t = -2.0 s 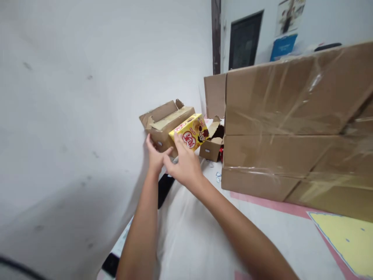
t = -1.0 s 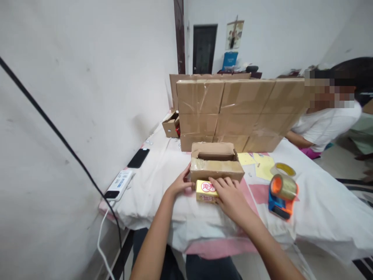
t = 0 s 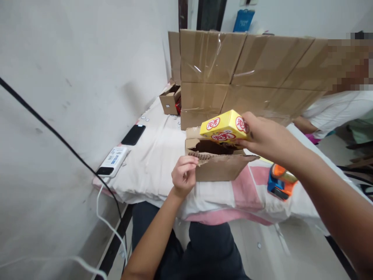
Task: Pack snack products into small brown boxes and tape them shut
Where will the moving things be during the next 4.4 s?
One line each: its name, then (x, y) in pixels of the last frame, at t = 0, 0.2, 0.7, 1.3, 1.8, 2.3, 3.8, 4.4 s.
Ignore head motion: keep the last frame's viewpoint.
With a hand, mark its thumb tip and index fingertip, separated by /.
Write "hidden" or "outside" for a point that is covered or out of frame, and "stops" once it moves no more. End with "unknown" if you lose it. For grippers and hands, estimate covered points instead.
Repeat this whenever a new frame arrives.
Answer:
small brown cardboard box: (217, 159) (217, 161) (212, 161) (213, 161) (210, 160) (209, 156) (210, 156) (212, 158)
yellow snack box: (226, 129) (223, 142) (206, 157) (219, 158) (219, 158) (219, 158) (219, 158) hidden
left hand: (193, 166)/(195, 168) (197, 183)/(195, 188) (196, 187)/(192, 187) (201, 169)/(195, 160) (196, 160)/(189, 152) (187, 148)/(191, 136) (184, 151)/(185, 135) (194, 148)/(195, 137)
right hand: (237, 140)/(239, 126) (237, 149)/(236, 137) (214, 163)/(207, 153) (233, 176)/(228, 176) (234, 174)/(228, 173) (235, 164)/(244, 143) (240, 160)/(241, 146) (240, 147)/(233, 144)

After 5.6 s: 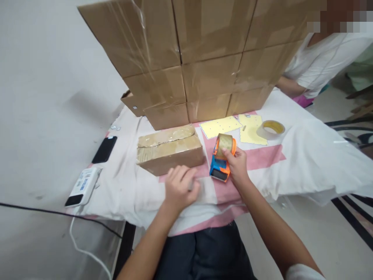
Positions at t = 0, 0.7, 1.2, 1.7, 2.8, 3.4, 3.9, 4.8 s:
orange and blue tape dispenser: (223, 157) (228, 156) (238, 176) hidden (243, 154) stops
strip of clear tape: hidden (222, 186) hidden hidden (160, 183) (163, 182) (169, 192) (173, 198)
left hand: (194, 177)/(197, 169) (225, 195)/(226, 206) (209, 212)/(208, 218) (153, 195)/(155, 200) (158, 184)/(162, 189) (157, 176)/(162, 183) (165, 183)/(171, 188) (169, 195)/(176, 197)
right hand: (222, 148)/(221, 148) (245, 144)/(234, 156) (258, 160)/(244, 167) unknown

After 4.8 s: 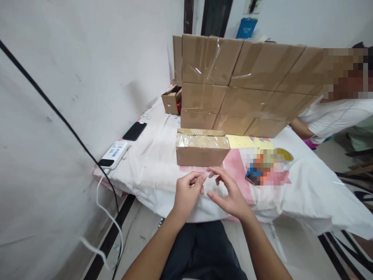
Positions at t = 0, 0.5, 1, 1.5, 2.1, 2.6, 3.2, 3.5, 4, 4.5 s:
strip of clear tape: (207, 178) (200, 180) (203, 172) (203, 168) (196, 139) (192, 138) (194, 138) stops
left hand: (206, 174)/(207, 179) (205, 181)/(202, 179) (206, 183)/(203, 175) (203, 169)/(203, 164) (185, 152)/(178, 145) (190, 143)/(180, 130) (201, 150)/(188, 133) (202, 149)/(188, 133) (203, 149)/(189, 134) (202, 146)/(192, 137)
right hand: (210, 186)/(209, 167) (203, 189)/(200, 166) (206, 162)/(206, 169) (215, 160)/(212, 161) (215, 130)/(214, 133) (202, 142)/(204, 135) (203, 140)/(205, 133) (205, 139)/(207, 133) (205, 137)/(208, 132) (206, 135)/(209, 130)

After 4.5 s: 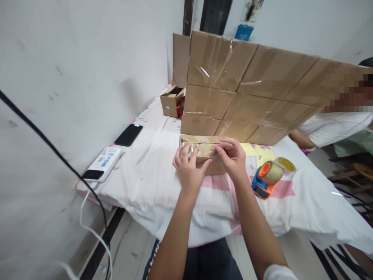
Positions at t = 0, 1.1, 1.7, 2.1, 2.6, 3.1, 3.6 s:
small brown cardboard box: (205, 154) (205, 153) (206, 154) (201, 158) (200, 158) (199, 159) (198, 162)
left hand: (209, 158)/(199, 147) (207, 159)/(201, 153) (207, 161)/(202, 153) (216, 169)/(217, 153) (216, 171)/(214, 156) (212, 179)/(212, 165) (214, 182)/(211, 167)
right hand: (217, 148)/(220, 142) (207, 136)/(209, 141) (206, 135)/(209, 139) (204, 135)/(207, 140) (204, 143)/(203, 143) unknown

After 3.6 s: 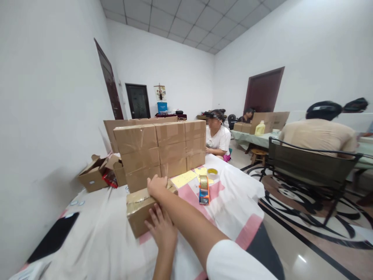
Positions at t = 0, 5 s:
small brown cardboard box: (149, 207) (223, 163)

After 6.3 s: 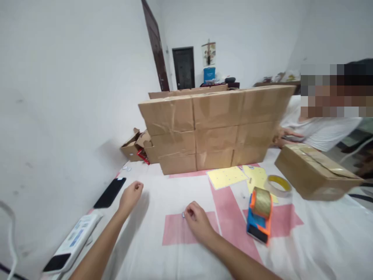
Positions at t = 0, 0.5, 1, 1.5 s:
small brown cardboard box: (132, 148) (131, 146) (131, 147) (81, 163)
red snack packet: (143, 156) (143, 155) (143, 154) (117, 166)
left hand: (143, 185)/(142, 189) (140, 154)/(123, 148) (141, 155)/(122, 149) (109, 193)/(62, 189)
right hand: (187, 213)/(186, 216) (142, 170)/(139, 166) (142, 166)/(143, 157) (114, 207)/(107, 185)

